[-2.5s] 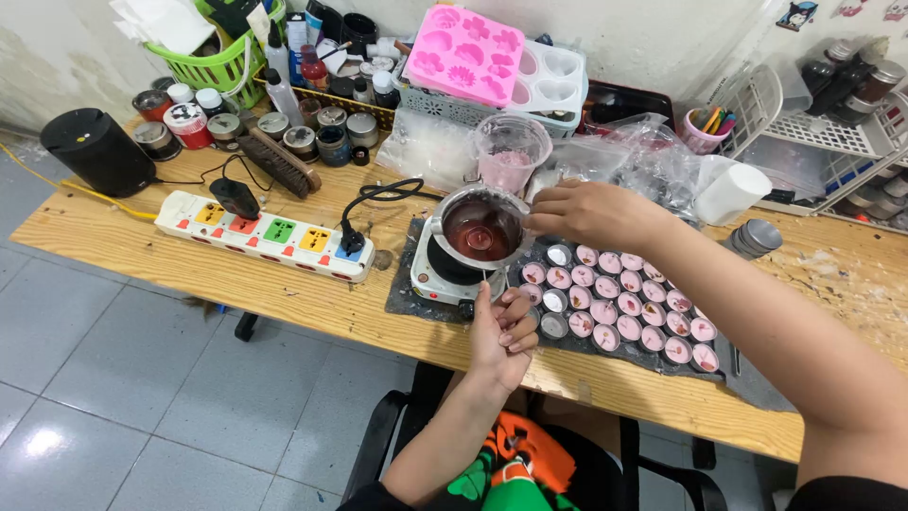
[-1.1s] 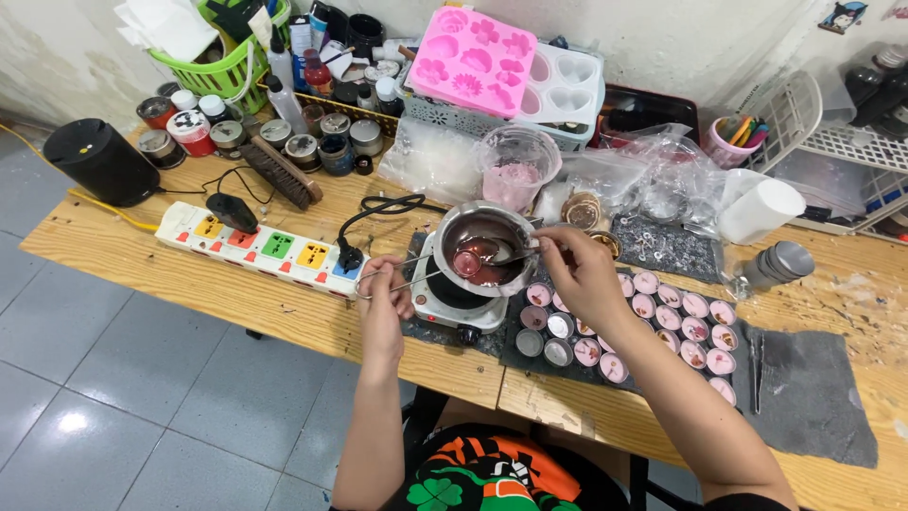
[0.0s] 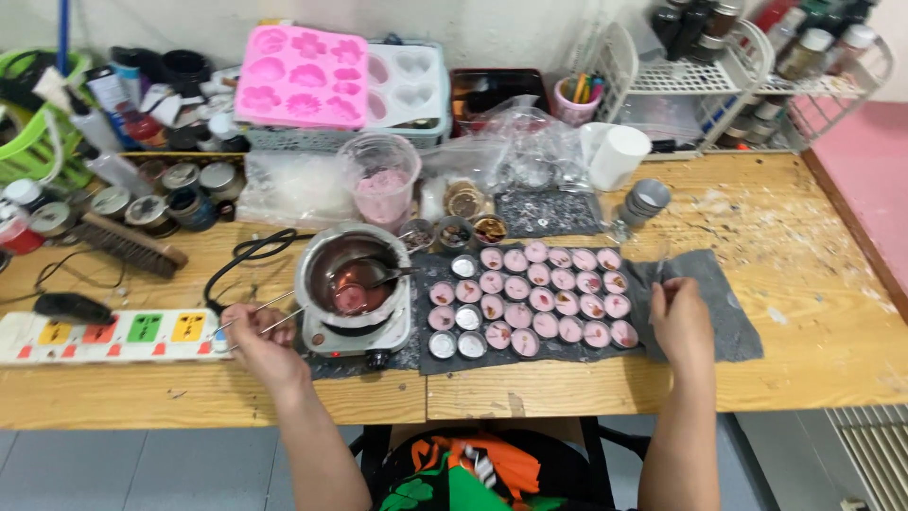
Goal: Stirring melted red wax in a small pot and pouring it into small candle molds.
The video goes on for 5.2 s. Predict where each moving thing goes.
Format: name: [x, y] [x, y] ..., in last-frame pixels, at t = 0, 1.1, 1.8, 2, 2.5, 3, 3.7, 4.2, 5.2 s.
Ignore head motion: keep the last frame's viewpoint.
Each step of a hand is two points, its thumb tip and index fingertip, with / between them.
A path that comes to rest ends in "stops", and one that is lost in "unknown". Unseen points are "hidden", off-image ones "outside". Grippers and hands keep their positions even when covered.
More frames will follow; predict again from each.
metal tweezers: [661, 274] [349, 275] [359, 276] [354, 275] [372, 270] [395, 295] [419, 290] [422, 288] [425, 303]
aluminium tealight cup: [350, 298] [350, 298] [345, 301] [342, 288] [364, 267] [371, 300] [387, 291] stops
left hand: [233, 310]/[251, 316] [252, 311]/[269, 312] [255, 311]/[271, 313] [255, 312]/[271, 313] [257, 312]/[271, 314] [254, 310]/[270, 311] [251, 312]/[266, 312] [251, 313]/[266, 317] [245, 320]/[262, 327]
right hand: [651, 287]/[666, 290] [366, 281]/[382, 276] [376, 279]/[388, 275] [381, 266]/[395, 261] [383, 283]/[397, 270] [438, 298]/[432, 292] [452, 297]/[450, 289] [451, 299]/[454, 290] [451, 310]/[457, 303]

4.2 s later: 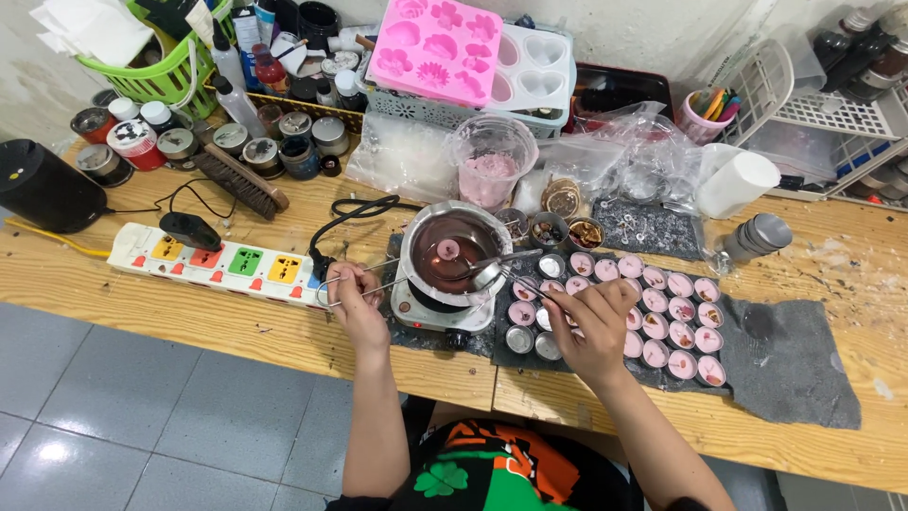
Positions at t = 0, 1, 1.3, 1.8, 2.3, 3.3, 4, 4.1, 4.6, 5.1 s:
metal tweezers: [526, 284] [526, 295] [523, 293] [523, 295] [529, 271] [572, 252] [562, 279] [561, 275] [561, 243] [495, 262]
aluminium tealight cup: [485, 275] [484, 277] [484, 279] [482, 280] [481, 253] [528, 254] stops
aluminium tealight cup: [525, 290] [525, 290] [525, 290] [525, 290] [525, 290] [525, 290] [525, 290] [525, 278] [510, 239] [457, 286]
right hand: [545, 300]/[552, 292] [544, 311]/[553, 306] [542, 311]/[551, 306] [539, 313]/[549, 308] [544, 280]/[556, 278] [581, 258]/[588, 258] [569, 284]/[575, 282] [574, 279]/[579, 278] [583, 250]/[591, 247] [509, 278]/[518, 271]

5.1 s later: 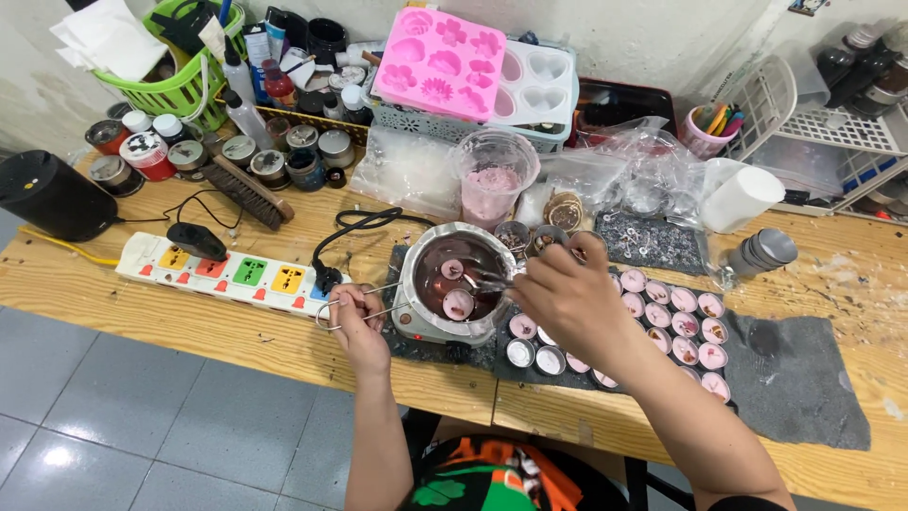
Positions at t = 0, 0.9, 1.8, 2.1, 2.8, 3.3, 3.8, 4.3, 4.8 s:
metal tweezers: [497, 281] [473, 282] [465, 281] [464, 282] [492, 277] [691, 239] [673, 225] [695, 245] [613, 321]
right hand: [511, 297]/[519, 291] [488, 280]/[493, 280] [503, 278]/[502, 282] [499, 284]/[496, 284] [539, 285]/[537, 286] [686, 249]/[706, 259] [670, 244]/[679, 247] [677, 250]/[689, 245] [606, 330]/[612, 310]

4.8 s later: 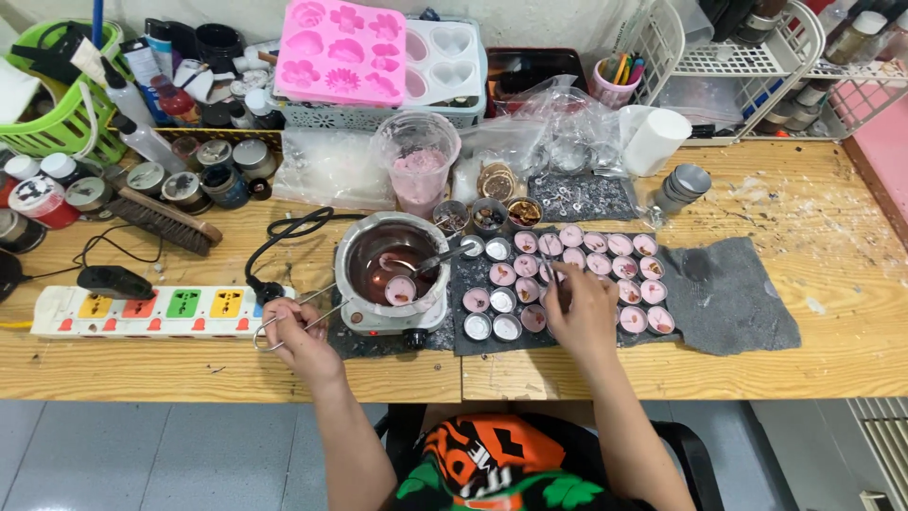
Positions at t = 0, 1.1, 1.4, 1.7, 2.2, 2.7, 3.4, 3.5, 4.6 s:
metal spoon: [437, 260] [410, 240] [420, 256] [420, 261] [412, 261] [409, 268] [405, 264] [406, 276] [408, 265]
metal tweezers: [552, 277] [537, 314] [533, 323] stops
aluminium tealight cup: [400, 291] [400, 291] [400, 291] [403, 281] [394, 286] [397, 294] [378, 288] [385, 293] [394, 282]
left hand: [278, 308]/[295, 311] [277, 310]/[294, 312] [278, 292]/[296, 296] [280, 273]/[294, 280] [279, 279]/[295, 285] [271, 291]/[287, 294] [274, 295]/[290, 296] stops
right hand: [549, 287]/[552, 267] [426, 243]/[415, 236] [439, 258]/[432, 252] [443, 272]/[429, 265] [437, 274]/[423, 266] [439, 275]/[427, 270] [427, 279]/[415, 271] [435, 278]/[421, 272] [427, 280]/[423, 273]

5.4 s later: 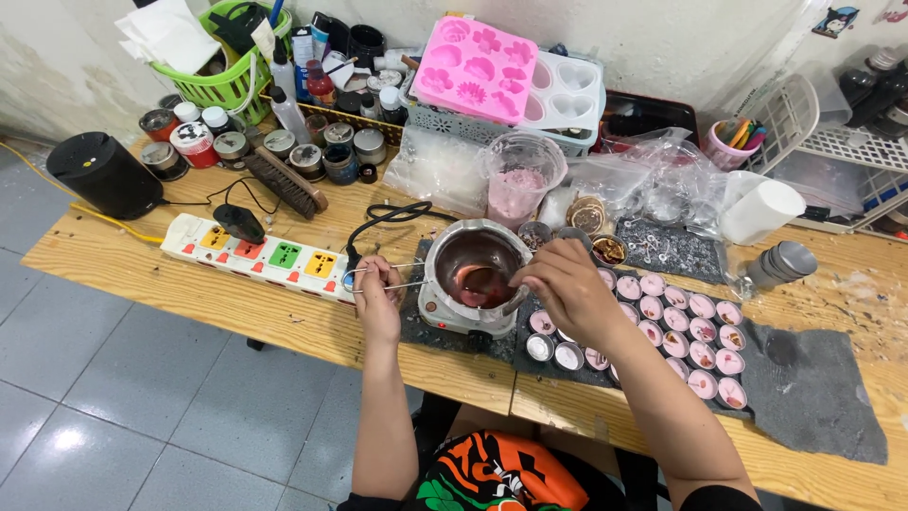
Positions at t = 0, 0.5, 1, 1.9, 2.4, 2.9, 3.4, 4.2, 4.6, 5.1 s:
metal spoon: [498, 282] [508, 273] [501, 267] [504, 274] [514, 262] [513, 284] stops
metal tweezers: [599, 356] [599, 356] [599, 356] [599, 356] [599, 356] [599, 356] [607, 315] [540, 244] [493, 272] [490, 273]
aluminium tealight cup: [472, 297] [486, 286] [482, 275] [476, 270] [477, 273] [466, 283] stops
right hand: [521, 284]/[515, 282] [526, 275]/[524, 273] [525, 273]/[521, 270] [534, 280]/[531, 276] [530, 266]/[528, 265] [561, 264]/[563, 247] [601, 318]/[625, 329] [562, 242]/[544, 234] [508, 280]/[521, 270] [500, 276]/[513, 272]

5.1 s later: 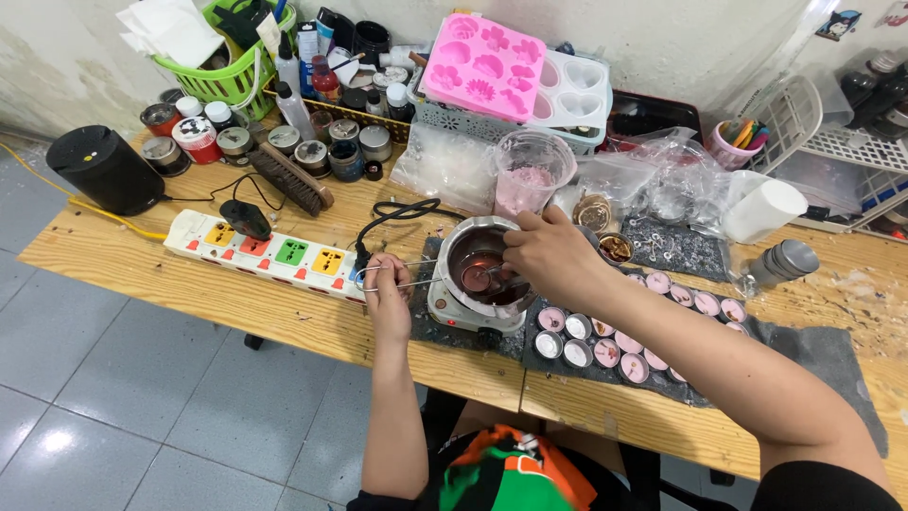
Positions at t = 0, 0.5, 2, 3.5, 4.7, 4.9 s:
metal tweezers: [499, 271] [527, 242] [545, 289] [560, 297] [586, 284] [585, 281]
aluminium tealight cup: [477, 278] [502, 252] [510, 288] [523, 287] [558, 290] [557, 293]
right hand: [509, 274]/[522, 270] [547, 248]/[552, 242] [578, 317]/[571, 301] [579, 318]/[581, 310] [598, 290]/[607, 289] [590, 299]/[604, 300]

